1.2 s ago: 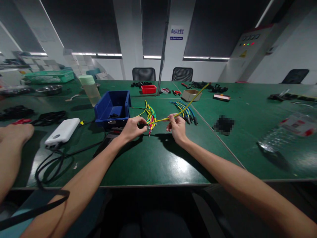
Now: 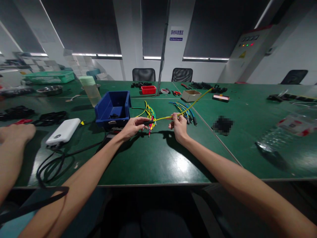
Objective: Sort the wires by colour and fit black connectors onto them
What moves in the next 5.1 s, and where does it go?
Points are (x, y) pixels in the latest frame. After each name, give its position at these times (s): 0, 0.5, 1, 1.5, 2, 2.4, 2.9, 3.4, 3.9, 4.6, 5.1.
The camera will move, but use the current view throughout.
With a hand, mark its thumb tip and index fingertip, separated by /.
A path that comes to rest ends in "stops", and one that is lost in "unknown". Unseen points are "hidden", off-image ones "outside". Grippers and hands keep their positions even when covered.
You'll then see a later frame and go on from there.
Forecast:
yellow wire: (185, 111) (185, 111) (186, 111) (186, 111) (186, 110) (186, 111) (187, 111) (187, 111) (187, 111) (186, 112) (199, 117)
left hand: (147, 127)/(150, 120) (148, 127)/(151, 120) (148, 129)/(152, 121) (148, 129)/(152, 121) (150, 129)/(152, 120) (150, 128)/(152, 120) (150, 128)/(152, 120) (149, 127)/(151, 120) (149, 126)/(151, 119) (150, 128)/(153, 122) (156, 130)/(157, 126)
right hand: (174, 112)/(173, 117) (174, 112)/(173, 116) (174, 113)/(173, 117) (174, 113)/(172, 117) (173, 113)/(172, 117) (174, 113)/(172, 117) (174, 112)/(172, 116) (174, 112)/(172, 116) (174, 112)/(172, 116) (168, 115)/(167, 117) (157, 124)/(160, 134)

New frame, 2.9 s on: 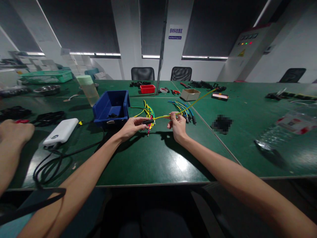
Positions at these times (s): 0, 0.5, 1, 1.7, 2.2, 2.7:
yellow wire: (186, 110) (186, 110) (186, 110) (184, 111) (198, 116) (188, 99)
black connector: (148, 122) (147, 122) (147, 122) (149, 122) (151, 124) (158, 125)
left hand: (148, 127)/(151, 119) (148, 126)/(150, 119) (148, 126)/(150, 119) (149, 127)/(152, 121) (155, 130)/(156, 125) (157, 129)/(156, 127)
right hand: (173, 112)/(171, 115) (173, 111)/(171, 115) (172, 112)/(171, 115) (166, 114)/(166, 116) (156, 124)/(159, 133) (159, 122)/(165, 130)

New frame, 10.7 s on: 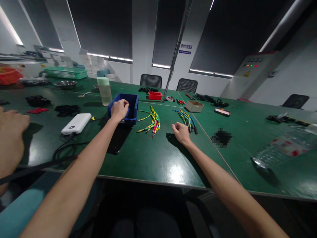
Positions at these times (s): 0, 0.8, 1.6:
left hand: (129, 106)/(129, 105) (127, 119)/(128, 114) (129, 116)/(127, 117)
right hand: (173, 125)/(174, 130) (164, 127)/(167, 129) (159, 118)/(160, 122)

